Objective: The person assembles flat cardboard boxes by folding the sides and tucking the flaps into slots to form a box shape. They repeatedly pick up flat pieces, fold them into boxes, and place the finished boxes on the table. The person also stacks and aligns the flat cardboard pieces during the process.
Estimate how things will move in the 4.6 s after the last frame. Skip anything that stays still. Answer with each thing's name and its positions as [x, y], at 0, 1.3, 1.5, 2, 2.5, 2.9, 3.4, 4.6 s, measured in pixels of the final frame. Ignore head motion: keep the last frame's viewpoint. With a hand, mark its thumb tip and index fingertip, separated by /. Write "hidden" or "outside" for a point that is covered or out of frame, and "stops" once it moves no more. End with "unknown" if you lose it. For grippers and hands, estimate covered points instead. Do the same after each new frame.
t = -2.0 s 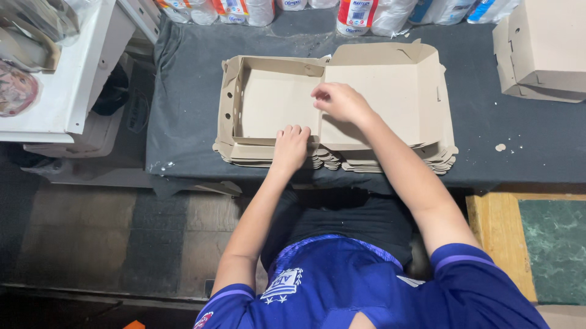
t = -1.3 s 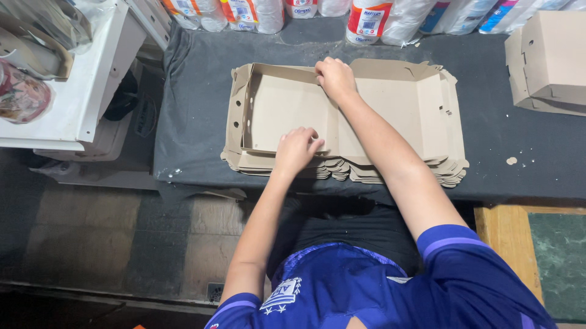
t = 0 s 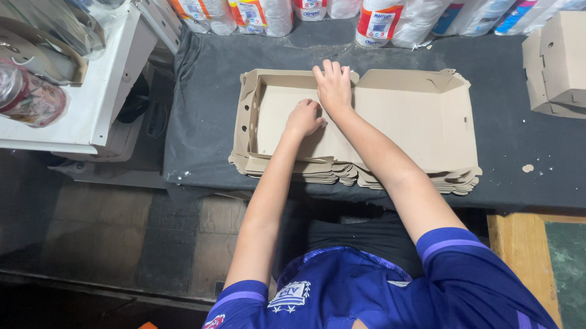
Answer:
left hand: [324, 119]/[320, 111] [253, 94]/[256, 88] [249, 102]/[253, 82] [244, 123]/[247, 130] [251, 131]/[253, 136] [248, 134]/[249, 135] [243, 144]/[242, 132] [279, 131]/[282, 120]
right hand: [322, 84]/[319, 73] [264, 145]/[267, 119] [262, 147]/[263, 118] [262, 147]/[262, 119] [259, 149]/[262, 121] [261, 151]/[265, 124] [265, 163]/[266, 142] [319, 144]/[316, 130]

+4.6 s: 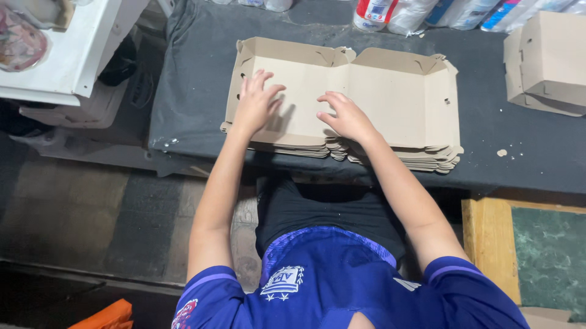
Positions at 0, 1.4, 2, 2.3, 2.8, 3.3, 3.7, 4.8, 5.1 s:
open brown cardboard clamshell box: [346, 99] [336, 111] [333, 104] [334, 99] stops
brown cardboard clamshell box: [557, 53] [557, 53] [557, 53] [557, 53] [557, 53] [557, 53] [557, 53] outside outside
brown cardboard clamshell box: [538, 99] [538, 99] [538, 99] [538, 99] [538, 99] [538, 99] outside outside [580, 141]
left hand: [280, 102]/[284, 90] [374, 153]/[375, 125] [386, 161]/[394, 149] [449, 164]/[463, 152] [467, 135]/[473, 124] [470, 134]/[478, 127] [473, 132]/[477, 131] [467, 136]/[475, 132] [479, 137]/[483, 121]
right hand: [320, 116]/[317, 102] [407, 142]/[416, 124] [435, 139]/[437, 129] [480, 132]/[485, 123] [547, 100]/[541, 108] [553, 103]/[538, 108] outside/[551, 97] [550, 132]/[534, 133] [529, 158]/[514, 156]

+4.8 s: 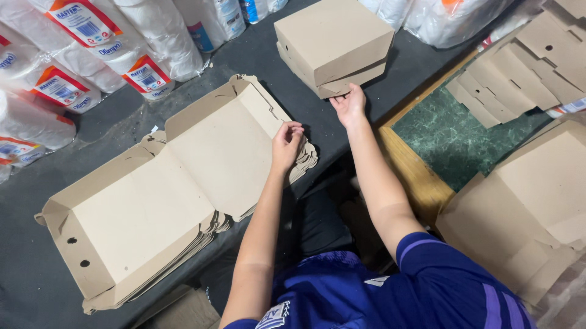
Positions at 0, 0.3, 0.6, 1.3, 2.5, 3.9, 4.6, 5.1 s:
brown cardboard clamshell box: [334, 38] [337, 60] [339, 75] [333, 82] [194, 170] [169, 177] [176, 168] [177, 164]
brown cardboard clamshell box: [337, 80] [343, 108] [348, 123] [319, 127] stops
left hand: [300, 132]/[301, 125] [305, 130]/[297, 116] [325, 141]/[313, 102] [324, 133]/[315, 110] [219, 219]/[171, 210] [239, 194]/[223, 176] [238, 173]/[232, 163] [249, 190]/[238, 173]
right hand: [351, 79]/[346, 82] [354, 109]/[349, 110] [355, 124]/[347, 122] [349, 137]/[358, 139] [217, 213]/[209, 188] [229, 185]/[226, 158] [233, 181]/[229, 154] [231, 177]/[238, 137]

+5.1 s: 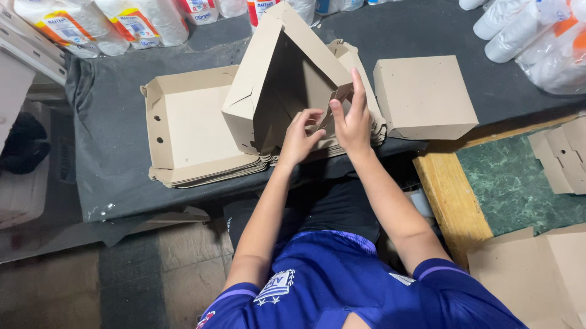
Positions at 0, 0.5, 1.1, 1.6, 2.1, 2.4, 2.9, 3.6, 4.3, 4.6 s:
brown cardboard clamshell box: [284, 78] [268, 76] [259, 80] [263, 81] [288, 99] [293, 99] [293, 98] [298, 99] [302, 95] [302, 95]
left hand: [325, 133]/[323, 113] [316, 126]/[317, 120] [318, 117]/[319, 108] [315, 107]/[318, 94] [306, 119]/[324, 107] [307, 135]/[311, 129] [308, 131]/[313, 131] [302, 100]/[301, 87] [297, 59]/[295, 58] [301, 57]/[296, 55]
right hand: [333, 101]/[355, 69] [312, 131]/[338, 90] [324, 131]/[335, 96] [315, 135]/[329, 103] [326, 107]/[344, 79] [320, 113]/[364, 80] [318, 112]/[368, 79] [341, 111]/[386, 81] [340, 118]/[381, 88] [339, 119]/[379, 87]

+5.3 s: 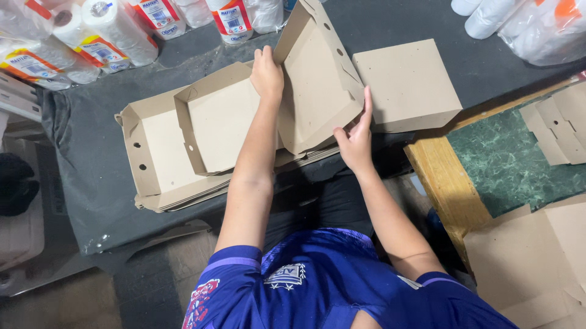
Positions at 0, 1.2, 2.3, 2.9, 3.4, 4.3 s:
brown cardboard clamshell box: [277, 105] [251, 118] [220, 133] [223, 130] [221, 133] [230, 130]
left hand: [270, 65]/[271, 59] [281, 77]/[267, 63] [171, 171]/[182, 168] [172, 198]/[174, 196] [172, 192]/[183, 192] [150, 130]/[145, 124]
right hand: [339, 128]/[369, 89] [323, 143]/[327, 149] [215, 162]/[214, 164] [191, 179]/[188, 174] [198, 162]/[196, 160] [201, 185]/[193, 169]

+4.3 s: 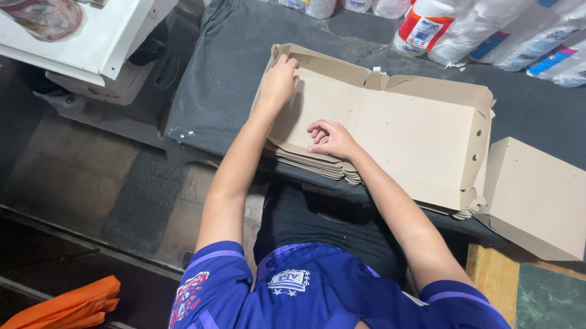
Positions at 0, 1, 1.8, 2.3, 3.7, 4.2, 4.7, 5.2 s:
left hand: [296, 75]/[295, 68] [306, 63]/[300, 52] [302, 96]/[295, 76] [307, 156]/[294, 138] [412, 206]/[416, 186] [398, 212]/[413, 187] [394, 209]/[415, 188] [394, 209]/[416, 189]
right hand: [307, 151]/[308, 133] [309, 149]/[310, 132] [304, 149]/[300, 125] [303, 150]/[300, 127] [445, 194]/[456, 179] [440, 200]/[452, 186] [497, 231]/[525, 209] [505, 232]/[533, 218]

